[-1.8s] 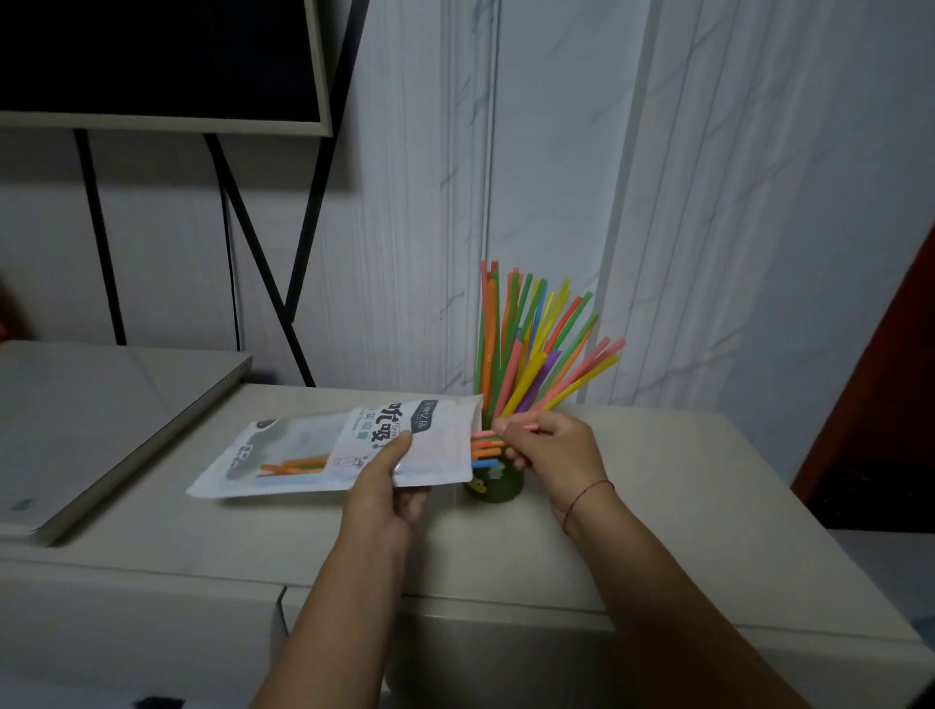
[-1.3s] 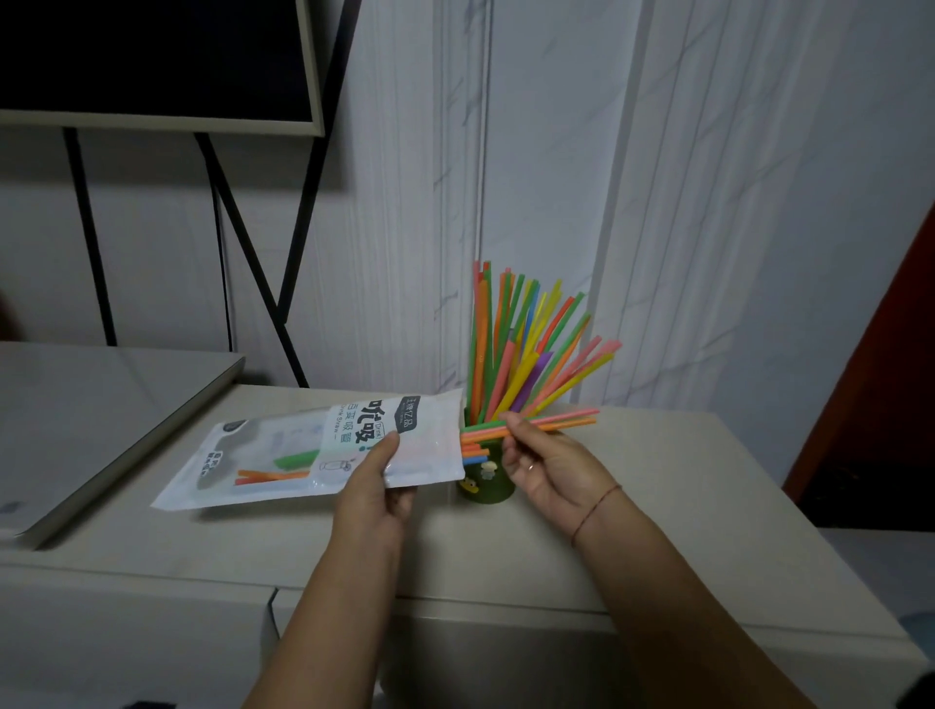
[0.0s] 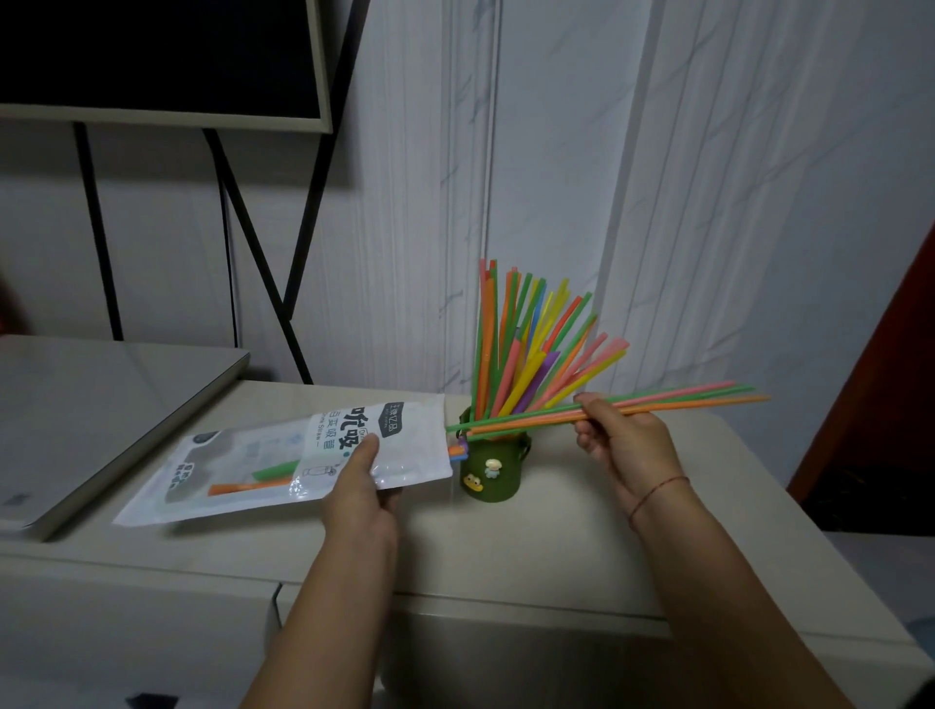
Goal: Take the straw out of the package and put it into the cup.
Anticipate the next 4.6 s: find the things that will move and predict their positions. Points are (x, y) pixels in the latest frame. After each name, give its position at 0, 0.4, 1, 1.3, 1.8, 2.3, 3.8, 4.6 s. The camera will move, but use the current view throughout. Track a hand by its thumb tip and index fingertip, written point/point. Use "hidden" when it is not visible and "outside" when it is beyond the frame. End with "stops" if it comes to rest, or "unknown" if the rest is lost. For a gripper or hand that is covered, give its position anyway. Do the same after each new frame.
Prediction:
white plastic straw package: (295, 462) (286, 473) (299, 464) (299, 462) (302, 447) (286, 385) (279, 465) (296, 459)
bunch of green, orange and pink straws: (606, 411) (647, 395) (561, 392) stops
bunch of orange, blue and green straws: (339, 471) (331, 479) (340, 475) (340, 473) (345, 465) (349, 430) (594, 416) (577, 420)
bunch of green straws: (351, 460) (340, 470) (352, 466) (352, 463) (353, 457) (361, 423) (346, 463) (366, 466)
left hand: (384, 433)/(360, 434) (378, 438)/(354, 446) (388, 439)/(364, 443) (391, 437)/(366, 440) (394, 432)/(364, 431) (405, 408)/(382, 400) (378, 433)/(352, 434) (389, 433)/(363, 433)
right hand: (580, 394)/(576, 399) (619, 379)/(615, 391) (521, 408)/(518, 419) (524, 405)/(529, 404) (521, 414)/(528, 418) (474, 449)/(466, 454) (611, 397)/(608, 403) (574, 404)/(569, 405)

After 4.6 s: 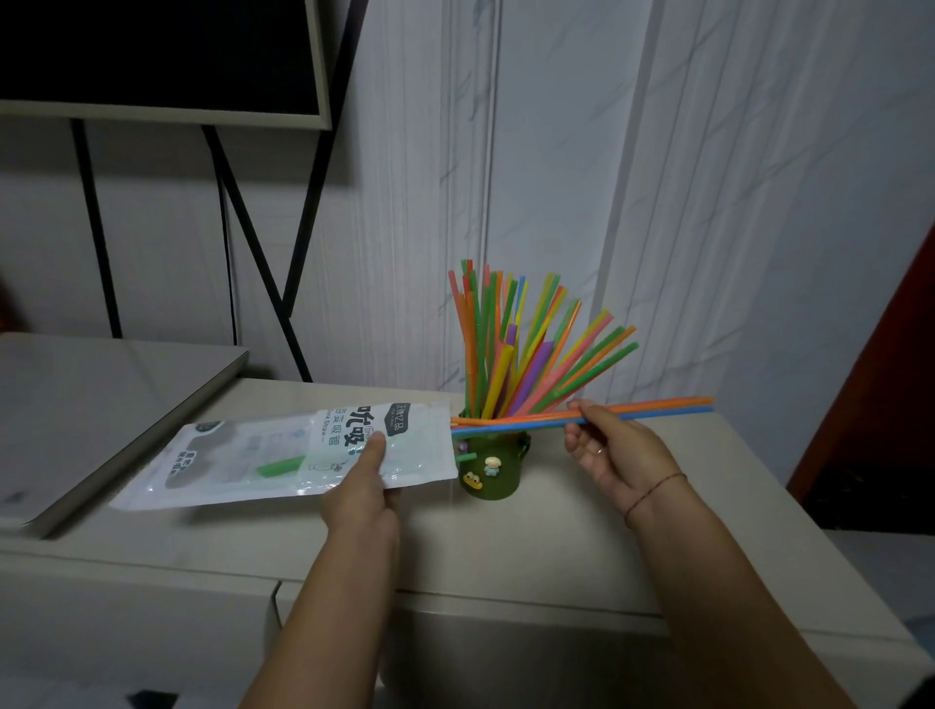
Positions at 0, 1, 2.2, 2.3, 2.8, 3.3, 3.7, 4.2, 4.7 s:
white plastic straw package: (295, 456) (265, 476) (288, 466) (290, 465) (298, 462) (303, 456) (298, 454) (292, 386) (215, 409)
bunch of orange, blue and green straws: (577, 418) (676, 399) (586, 359) (578, 354) (525, 361) (536, 368) stops
bunch of green straws: (365, 463) (343, 475) (359, 473) (358, 472) (370, 468) (374, 465) (370, 469) (376, 454) (356, 476)
left hand: (388, 431)/(362, 430) (370, 440)/(345, 448) (381, 440)/(354, 442) (382, 440)/(355, 441) (392, 436)/(364, 438) (395, 433)/(371, 434) (396, 437)/(370, 436) (412, 418)/(387, 411) (325, 415)/(319, 428)
right hand: (574, 402)/(569, 403) (670, 379)/(670, 387) (563, 360)/(573, 363) (557, 360)/(571, 359) (515, 342)/(551, 291) (560, 352)/(602, 313) (542, 409)/(544, 419) (485, 452)/(455, 461) (431, 470)/(411, 474)

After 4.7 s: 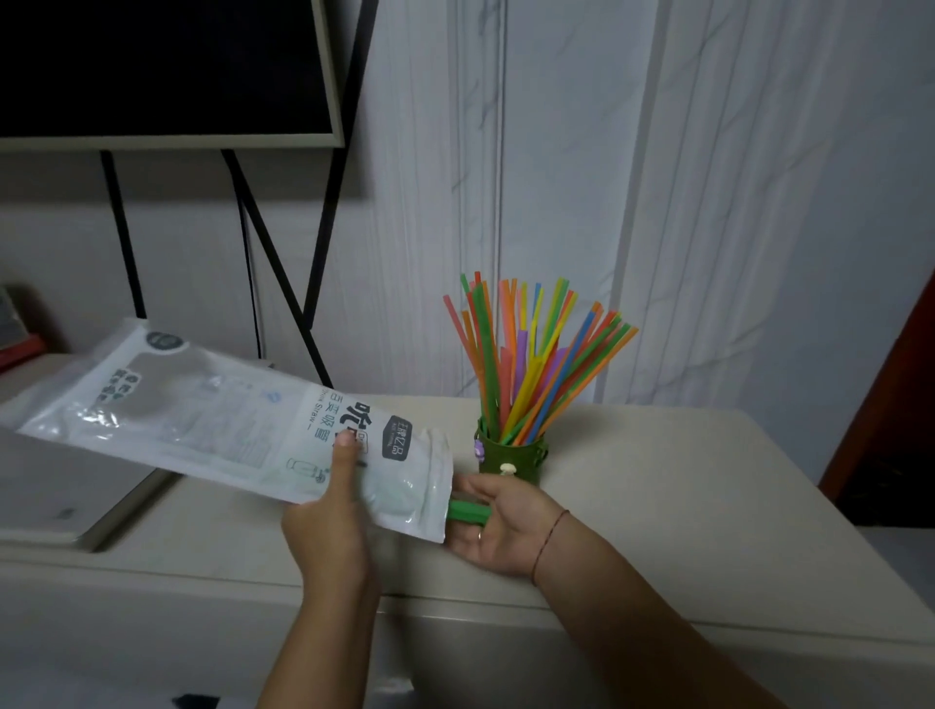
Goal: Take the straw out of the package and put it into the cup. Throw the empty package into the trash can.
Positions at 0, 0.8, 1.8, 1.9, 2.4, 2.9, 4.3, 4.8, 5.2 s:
white plastic straw package: (248, 428) (312, 477) (325, 475) (331, 475) (369, 475) (394, 480) (399, 519) (385, 542) (385, 522)
bunch of green straws: (383, 488) (486, 467) (628, 389) (609, 387) (563, 394) (554, 392) (562, 379) stops
left hand: (351, 430)/(345, 442) (365, 454)/(366, 461) (368, 458)/(376, 461) (373, 458)/(380, 460) (402, 461)/(398, 464) (423, 473)/(415, 472) (408, 532)/(413, 526) (357, 523)/(368, 529) (344, 515)/(359, 517)
right hand: (455, 479)/(436, 484) (484, 458)/(476, 448) (620, 372)/(616, 375) (597, 376)/(594, 374) (538, 399)/(537, 407) (521, 422)/(526, 427) (436, 484)/(421, 494) (430, 494)/(430, 494) (438, 487)/(428, 481)

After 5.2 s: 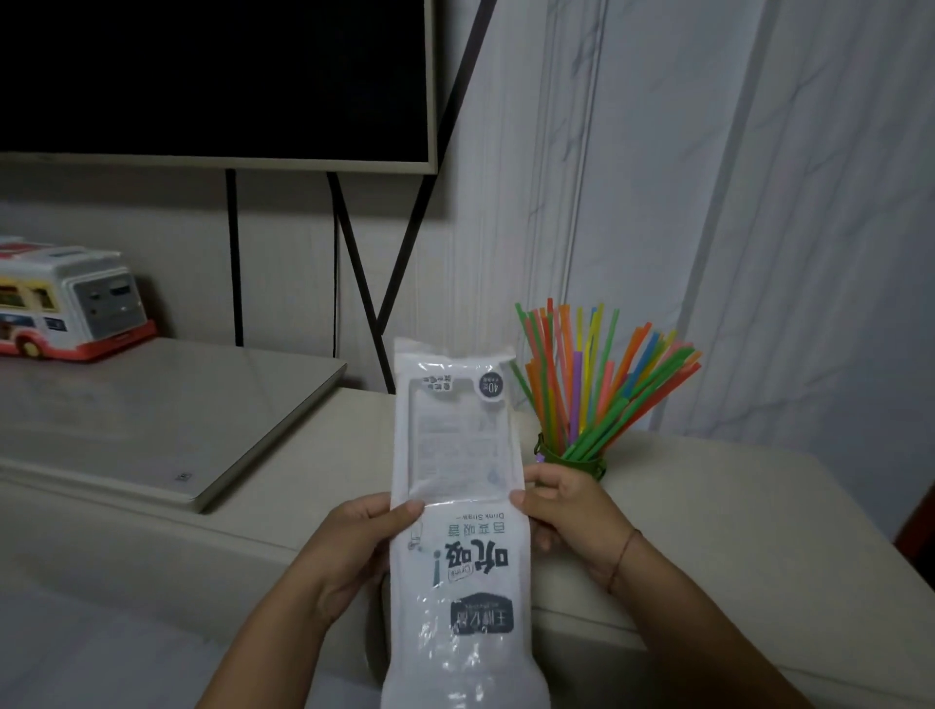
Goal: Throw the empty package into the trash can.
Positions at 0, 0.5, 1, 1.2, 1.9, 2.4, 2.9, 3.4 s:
white plastic straw package: (459, 519) (464, 563) (511, 536) (568, 520) outside outside outside outside
left hand: (424, 508)/(434, 511) (436, 499)/(456, 515) (475, 496)/(486, 500) (542, 515)/(543, 503) outside outside outside outside
right hand: (509, 493)/(500, 486) (527, 478)/(508, 473) (543, 495)/(530, 479) (605, 476)/(591, 467) outside outside outside outside

